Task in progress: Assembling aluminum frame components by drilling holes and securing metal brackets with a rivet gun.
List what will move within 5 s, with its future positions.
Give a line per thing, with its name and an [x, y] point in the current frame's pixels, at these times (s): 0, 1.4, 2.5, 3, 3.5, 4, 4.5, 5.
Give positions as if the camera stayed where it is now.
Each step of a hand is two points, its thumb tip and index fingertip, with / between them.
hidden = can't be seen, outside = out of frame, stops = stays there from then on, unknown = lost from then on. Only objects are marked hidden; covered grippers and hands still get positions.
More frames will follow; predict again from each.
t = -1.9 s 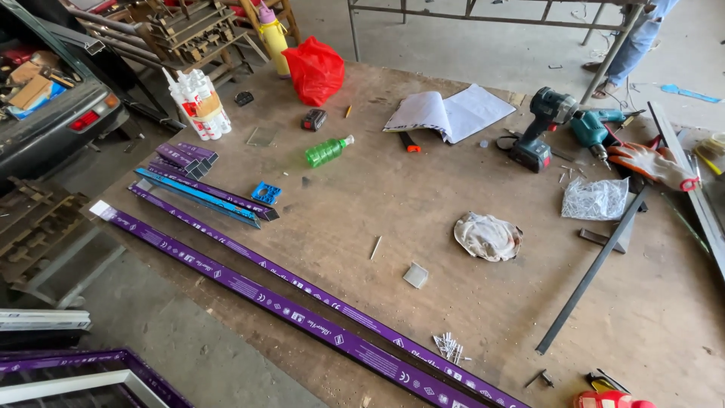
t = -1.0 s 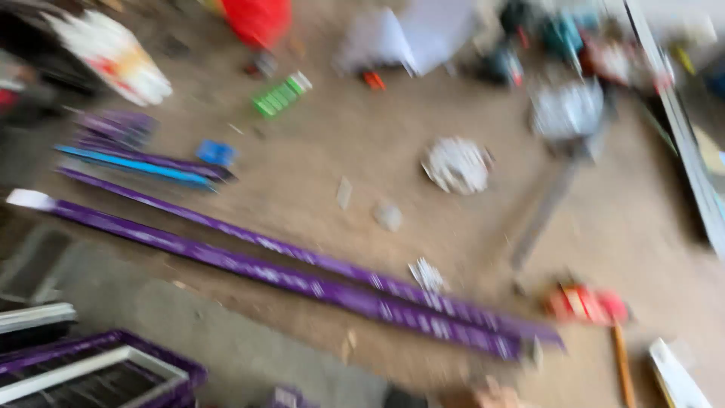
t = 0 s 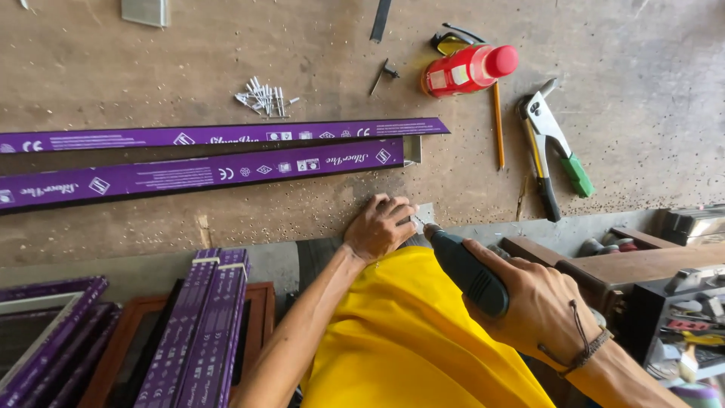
dark teal corded drill: [467, 270] [471, 284] [474, 288] [473, 283] [483, 280] [638, 253] [665, 136] [642, 145]
small aluminum corner bracket: [423, 216] [422, 217] [423, 217] [423, 216] [424, 218] [416, 223] [257, 318] [443, 211]
left hand: [412, 229]/[409, 228] [412, 224]/[408, 227] [413, 224]/[409, 227] [413, 223]/[409, 228] [415, 226]/[409, 228] [412, 236]/[406, 237] [265, 325]/[260, 330] [463, 224]/[447, 210]
right hand: [473, 295]/[460, 238] [473, 313]/[469, 247] [483, 326]/[458, 249] [482, 324]/[457, 248] [490, 315]/[466, 248] [641, 277]/[672, 237] [640, 156]/[706, 128] [521, 201]/[505, 188]

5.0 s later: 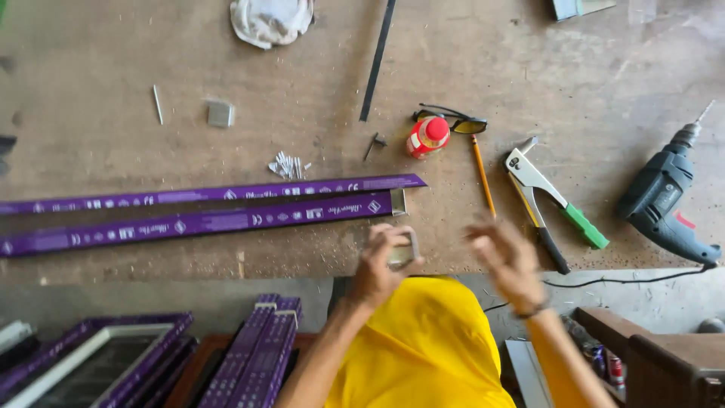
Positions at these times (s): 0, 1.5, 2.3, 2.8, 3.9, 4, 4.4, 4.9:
wide purple-wrapped aluminum profile: [202, 223] [153, 237] [163, 237] [162, 237] [119, 231] [131, 229] [170, 226] [173, 229]
silver pop rivet: hidden hidden hidden hidden hidden [305, 141] [408, 246] [392, 252]
left hand: [422, 259]/[406, 246] [376, 256]/[397, 218] [367, 258]/[403, 232] [369, 258]/[404, 234] [384, 234]/[397, 213] [395, 246]/[408, 228] [372, 254]/[406, 231] [371, 254]/[405, 231]
right hand: [469, 238]/[461, 228] [402, 244]/[405, 243] [398, 254]/[401, 257] [404, 267]/[399, 259] [317, 159]/[322, 153] [313, 147]/[314, 144] [410, 249]/[413, 245] [391, 258]/[390, 249]

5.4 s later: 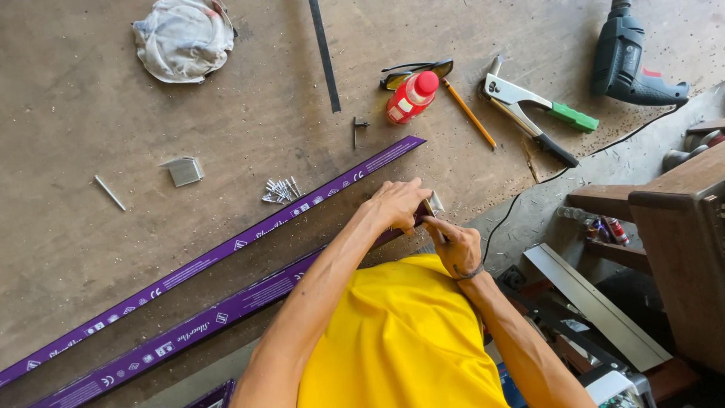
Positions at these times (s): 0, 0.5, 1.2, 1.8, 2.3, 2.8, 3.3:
wide purple-wrapped aluminum profile: [223, 316] [242, 303] [231, 309] stops
hand rivet gun with green and black handles: [528, 110] [528, 110] [507, 232] [475, 248] [473, 244] [475, 243] [463, 247]
right hand: [433, 224]/[425, 221] [511, 173]/[509, 175] [526, 268]/[510, 262] [503, 281]/[484, 276] [508, 277]/[483, 268] [513, 275]/[490, 263] [490, 288]/[475, 270]

